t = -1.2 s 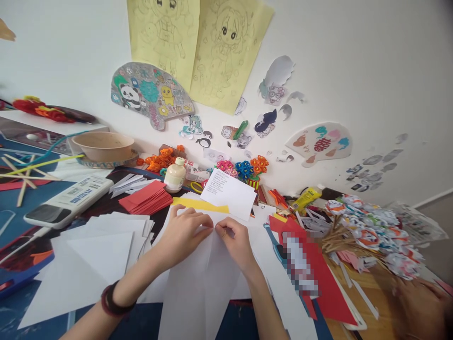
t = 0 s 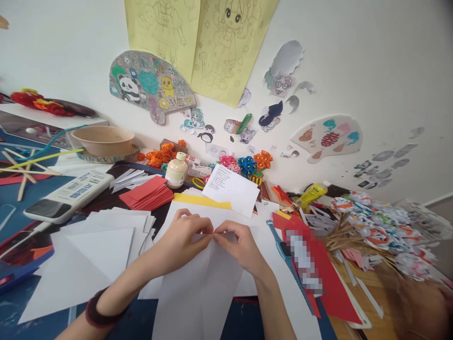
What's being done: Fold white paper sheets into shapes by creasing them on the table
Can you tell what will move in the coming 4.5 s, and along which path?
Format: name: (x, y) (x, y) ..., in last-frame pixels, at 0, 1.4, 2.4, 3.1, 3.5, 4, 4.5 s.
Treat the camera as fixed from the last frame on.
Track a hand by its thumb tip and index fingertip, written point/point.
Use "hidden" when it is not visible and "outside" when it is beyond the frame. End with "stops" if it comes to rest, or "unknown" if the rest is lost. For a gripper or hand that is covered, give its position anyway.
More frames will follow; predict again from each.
left hand: (209, 234)/(209, 240) (214, 229)/(212, 237) (211, 230)/(209, 232) (208, 231)/(209, 235) (206, 232)/(208, 238) (209, 232)/(211, 238) (213, 231)/(214, 232)

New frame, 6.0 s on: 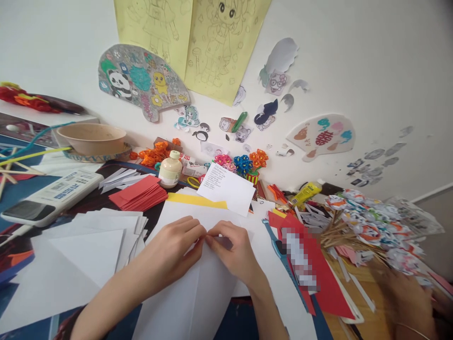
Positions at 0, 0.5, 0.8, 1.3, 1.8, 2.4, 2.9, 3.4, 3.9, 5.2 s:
white paper sheet with diagonal fold: (205, 285) (210, 279) (212, 272) (208, 273) (208, 275) (208, 272) (207, 274) (208, 275) (208, 275) (211, 262)
left hand: (200, 239)/(203, 247) (191, 223)/(187, 231) (186, 213)/(184, 212) (178, 221)/(176, 212) (176, 224)/(181, 217) (178, 224)/(178, 215) (177, 224)/(178, 215) (176, 226)/(177, 217) (175, 226)/(175, 218) (179, 225)/(170, 237)
right hand: (209, 235)/(206, 241) (216, 232)/(213, 239) (217, 224)/(213, 229) (206, 219)/(208, 220) (206, 220)/(209, 218) (209, 220)/(209, 218) (209, 224)/(208, 233) (208, 223)/(208, 231) (209, 224)/(208, 232) (211, 219)/(210, 225)

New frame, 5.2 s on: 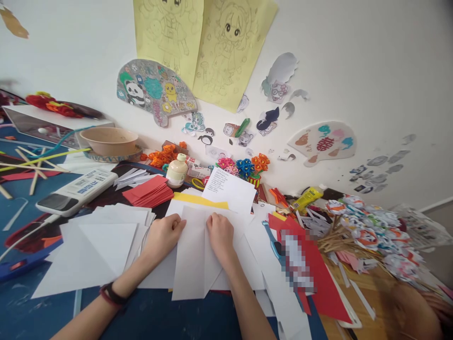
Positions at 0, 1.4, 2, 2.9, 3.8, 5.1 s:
white paper sheet with diagonal fold: (212, 257) (211, 257) (212, 256) (213, 254) (215, 248) (215, 255)
left hand: (183, 221)/(175, 231) (183, 232)/(170, 242) (184, 235)/(168, 246) (182, 245)/(164, 257) (181, 257)/(162, 269) (178, 277)/(160, 281)
right hand: (213, 218)/(211, 223) (213, 226)/(211, 235) (212, 230)/(211, 237) (214, 238)/(213, 242) (213, 253)/(212, 260) (209, 285)/(212, 299)

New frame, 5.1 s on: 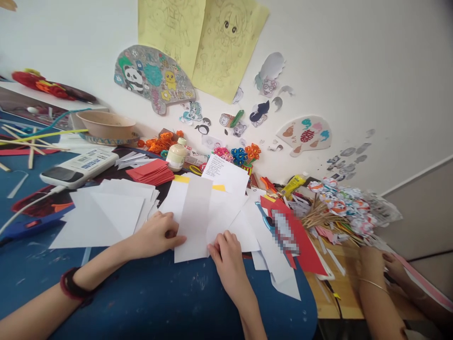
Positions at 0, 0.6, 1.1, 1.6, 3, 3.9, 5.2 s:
white paper sheet with diagonal fold: (218, 219) (218, 219) (219, 220) (221, 218) (224, 222) (225, 182) (239, 205)
white paper strip: (193, 219) (192, 220) (192, 222) (189, 224) (267, 238) (281, 249) (281, 249)
left hand: (186, 237)/(169, 241) (185, 239)/(168, 244) (184, 244)/(168, 249) (182, 245)/(165, 249) (221, 231)/(219, 212) (190, 186)/(189, 197) (200, 214)/(191, 215)
right hand: (213, 243)/(216, 254) (214, 246)/(217, 254) (214, 249)/(218, 252) (214, 249)/(219, 252) (285, 255)/(280, 246) (241, 193)/(237, 196) (255, 197)/(253, 199)

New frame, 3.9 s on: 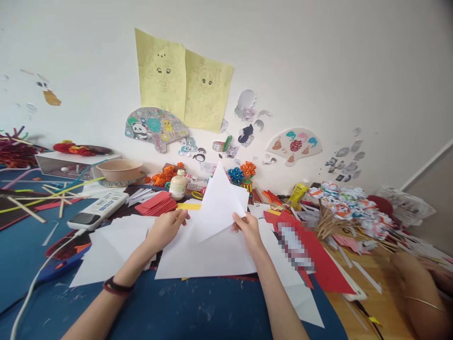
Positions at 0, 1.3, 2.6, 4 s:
white paper sheet with diagonal fold: (219, 204) (237, 224) (234, 229) (230, 242)
left hand: (188, 213)/(189, 223) (200, 238)/(192, 241) (262, 303)/(269, 286) (221, 210)/(223, 214)
right hand: (235, 213)/(233, 216) (251, 214)/(250, 216) (248, 215)/(244, 216) (231, 222)/(226, 211)

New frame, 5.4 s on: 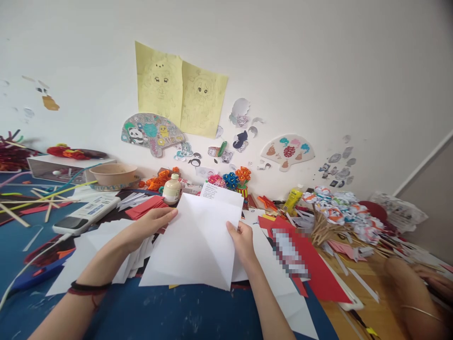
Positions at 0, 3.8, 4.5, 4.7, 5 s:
white paper sheet with diagonal fold: (200, 240) (190, 240) (189, 241) (196, 235) (197, 240)
right hand: (228, 222)/(227, 226) (201, 254)/(197, 237) (217, 254)/(213, 250) (221, 248)/(219, 253) (221, 250)/(222, 254)

